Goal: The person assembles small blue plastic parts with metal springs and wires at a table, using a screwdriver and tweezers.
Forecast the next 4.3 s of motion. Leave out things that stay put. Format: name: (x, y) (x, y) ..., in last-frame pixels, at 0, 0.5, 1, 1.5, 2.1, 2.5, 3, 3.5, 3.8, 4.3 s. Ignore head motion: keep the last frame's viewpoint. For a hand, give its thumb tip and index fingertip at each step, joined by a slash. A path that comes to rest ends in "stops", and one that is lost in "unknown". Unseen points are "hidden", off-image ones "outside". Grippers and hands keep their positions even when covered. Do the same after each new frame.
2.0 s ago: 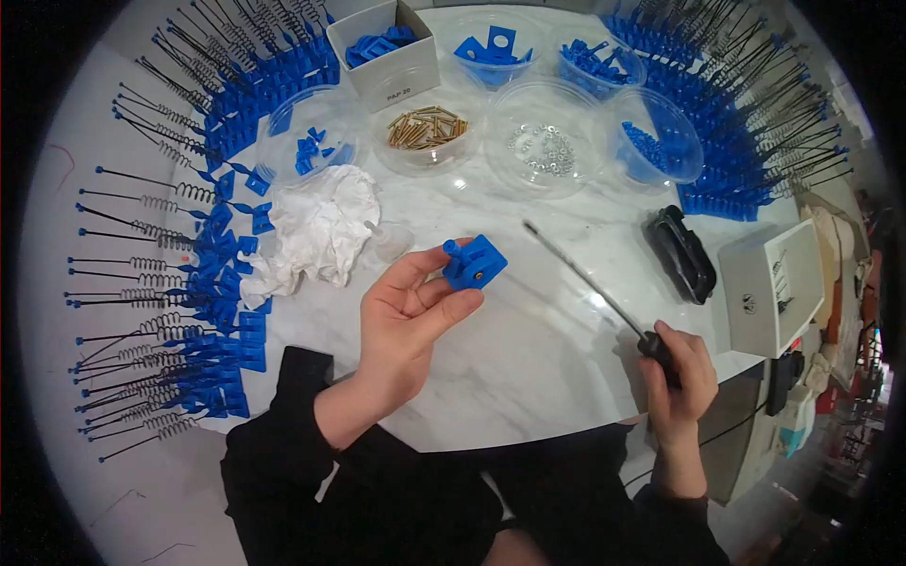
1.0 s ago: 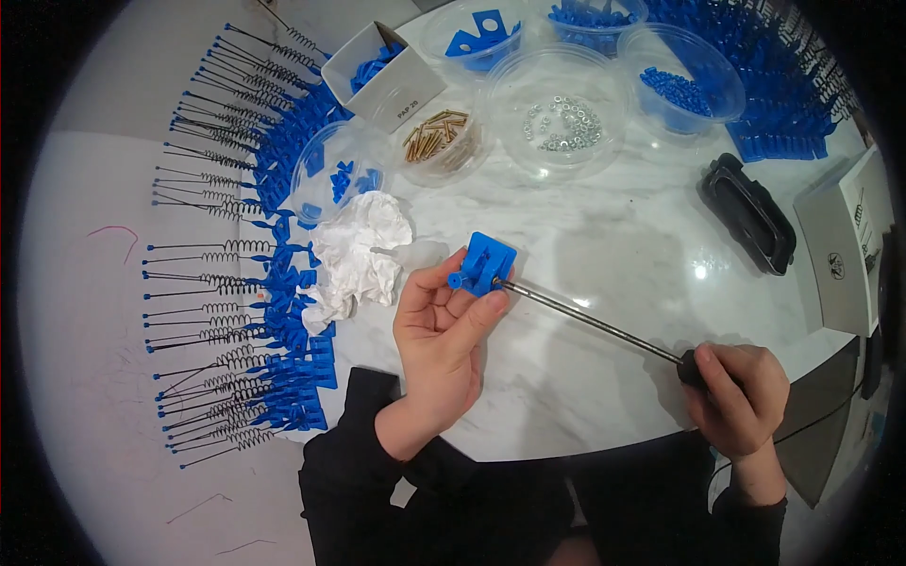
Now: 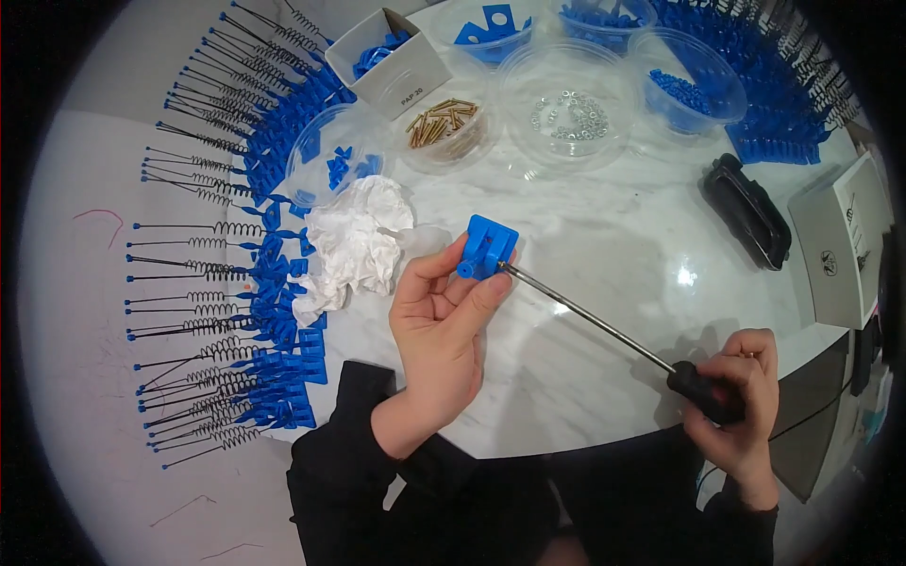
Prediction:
screwdriver with black and red handle: (641, 351) (645, 336) (658, 326) (659, 323) (658, 311) (656, 305) (652, 321) (659, 312) stops
left hand: (497, 286)/(464, 242) (498, 284)/(461, 243) (500, 287)/(463, 261) (496, 282)/(465, 256) (491, 280)/(460, 256) (485, 280)/(454, 256) (483, 281)/(450, 257) unknown
right hand: (687, 404)/(708, 364) (700, 398)/(722, 354) (727, 383)/(740, 335) (763, 358)/(767, 322) (774, 356)/(759, 328) (780, 348)/(762, 305) (779, 350)/(770, 328) (775, 364)/(778, 323) (770, 373)/(777, 328) (770, 378)/(773, 336)

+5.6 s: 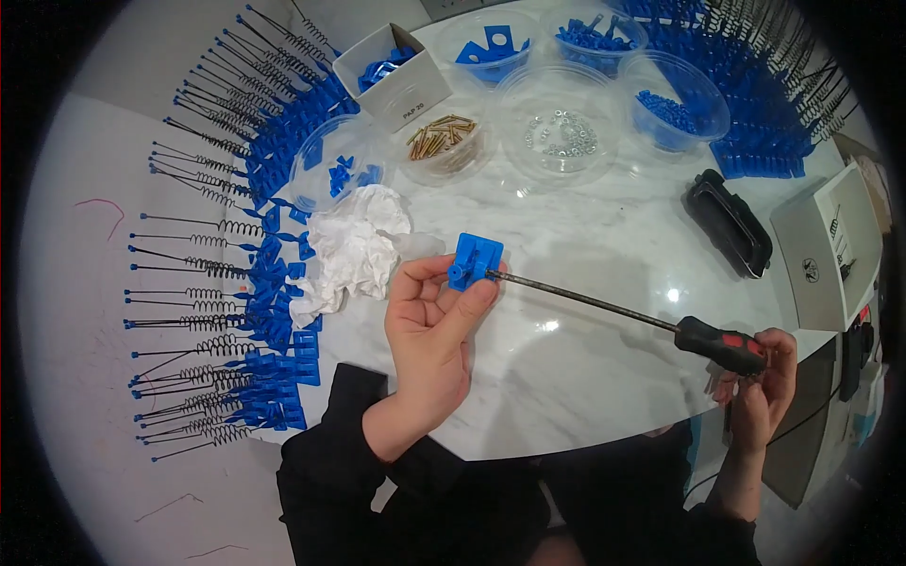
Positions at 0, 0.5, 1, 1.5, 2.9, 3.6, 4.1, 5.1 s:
blue plastic hinged base: (476, 262) (473, 263) (483, 258) (492, 263) (501, 274) (495, 267) (485, 260) (487, 265)
screwdriver with black and red handle: (648, 320) (649, 319) (668, 306) (674, 308) (691, 308) (682, 302) stops
left hand: (482, 289)/(454, 259) (486, 289)/(446, 258) (500, 290)/(458, 259) (506, 296)/(464, 264) (516, 312)/(482, 270) (509, 299)/(471, 268) (501, 292)/(464, 260) (500, 298)/(461, 262)
right hand: (758, 378)/(758, 335) (762, 352)/(755, 330) (767, 346)/(758, 316) (753, 357)/(753, 316) (792, 343)/(782, 315) (775, 336)/(765, 321) (760, 347)/(765, 312) (767, 342)/(768, 312)

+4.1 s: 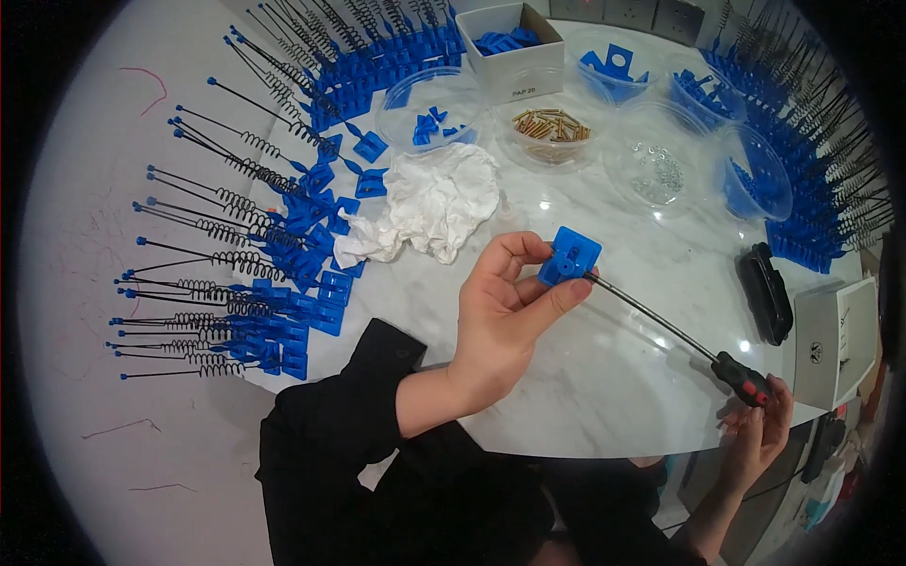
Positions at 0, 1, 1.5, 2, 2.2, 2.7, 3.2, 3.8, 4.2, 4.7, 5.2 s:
blue plastic hinged base: (571, 256) (572, 261) (577, 265) (584, 270) (575, 263) (577, 271) (570, 271) (572, 266) (604, 313) (605, 309) (606, 317)
screwdriver with black and red handle: (695, 345) (697, 345) (703, 345) (703, 356) (698, 350) (694, 355) (686, 359) (712, 328) (664, 311) (650, 256) (642, 259)
left hand: (576, 291)/(549, 250) (575, 296)/(548, 250) (582, 301)/(558, 241) (588, 310)/(576, 251) (581, 300)/(568, 243) (583, 303)/(572, 252) (577, 305)/(565, 256) (569, 294)/(558, 241) (600, 340)/(600, 289) (611, 338)/(610, 286) (612, 345)/(606, 295)
right hand: (761, 406)/(770, 378) (765, 404)/(770, 379) (767, 404)/(770, 377) (778, 405)/(764, 375) (772, 411)/(767, 376) (765, 406)/(758, 380) (761, 405)/(755, 379) (771, 403)/(770, 378) (701, 401)/(731, 375) (684, 348)/(712, 309) (617, 316)/(618, 294)

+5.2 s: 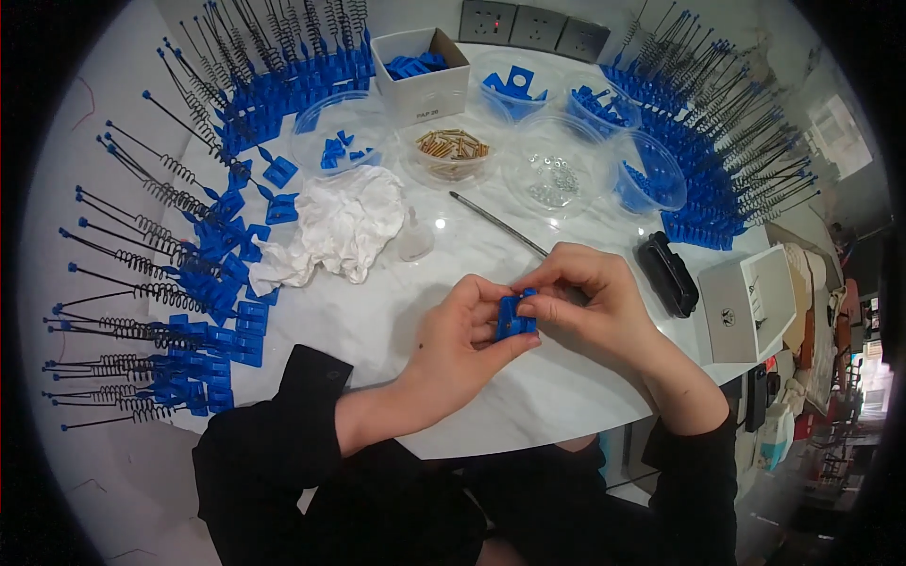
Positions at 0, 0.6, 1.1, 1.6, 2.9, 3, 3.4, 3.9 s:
black coiled spring wire: hidden hidden hidden hidden (783, 300) (783, 300) (748, 292) (770, 290)
left hand: (525, 340)/(512, 296) (520, 340)/(515, 300) (514, 330)/(502, 291) (501, 332)/(505, 298) (488, 334)/(491, 315) (485, 333)/(488, 316) (494, 325)/(492, 314) (500, 323)/(498, 311)
right hand: (526, 312)/(524, 292) (529, 327)/(533, 300) (524, 340)/(525, 309) (518, 328)/(522, 308) (781, 288)/(788, 270) (799, 273)/(801, 274) (758, 295)/(753, 286) (778, 293)/(779, 284)

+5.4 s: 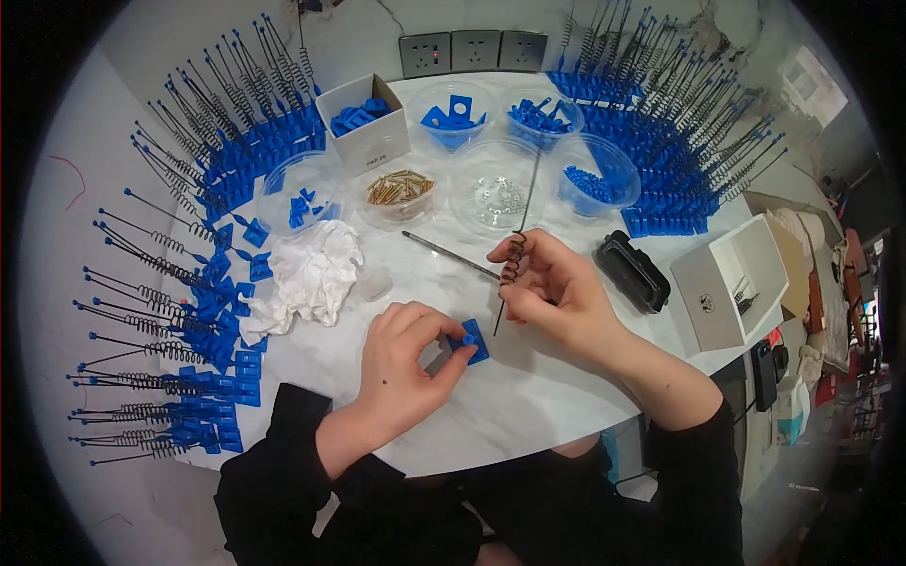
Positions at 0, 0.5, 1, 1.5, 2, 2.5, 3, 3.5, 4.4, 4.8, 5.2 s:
black coiled spring wire: (514, 256) (491, 306) (478, 322) (461, 346) (429, 373) (446, 373) (447, 354) (473, 351) (436, 317) (519, 302) (508, 304)
tiny blue end cap: hidden hidden hidden hidden hidden hidden (477, 310) (468, 305) (453, 296) (431, 320) (441, 329)
left hand: (462, 349)/(455, 340) (463, 349)/(455, 339) (463, 347)/(458, 327) (458, 364)/(452, 338) (431, 375)/(424, 361) (441, 380)/(444, 367) (449, 367)/(455, 343) (469, 363)/(474, 341) (439, 339)/(441, 312) (440, 340)/(428, 332) (432, 336)/(429, 322)
right hand: (508, 296)/(496, 261) (519, 343)/(498, 284) (501, 356)/(493, 302) (478, 385)/(479, 349) (554, 165)/(571, 155) (593, 174)/(581, 171) (500, 309)/(477, 280) (484, 332)/(455, 298) (468, 363)/(466, 319) (549, 341)/(541, 304) (523, 325)/(523, 297)

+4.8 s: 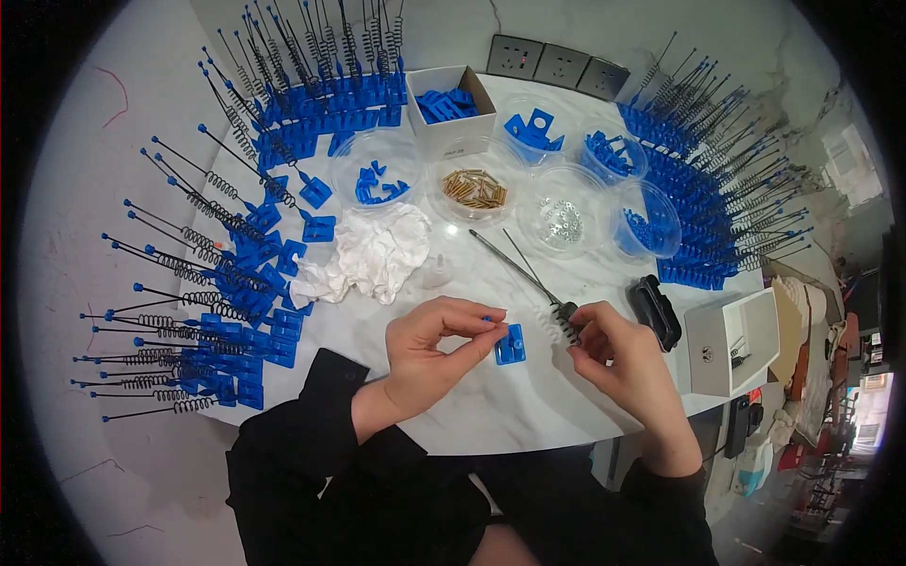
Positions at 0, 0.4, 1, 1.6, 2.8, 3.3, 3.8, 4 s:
tiny blue end cap: (488, 320) (497, 330) (424, 259) hidden (537, 280) stops
small translucent glue bottle: (435, 272) (435, 272) (441, 275) (574, 273) (601, 282) (608, 288) stops
left hand: (491, 339)/(486, 331) (488, 334)/(488, 322) (413, 267)/(405, 252) (490, 270)/(493, 255) (524, 289)/(503, 269) (528, 296)/(501, 275) stops
right hand: (578, 358)/(580, 325) (558, 338)/(564, 314) (454, 296)/(447, 262) (571, 292)/(575, 261) (617, 298)/(615, 265) (616, 307)/(625, 271) stops

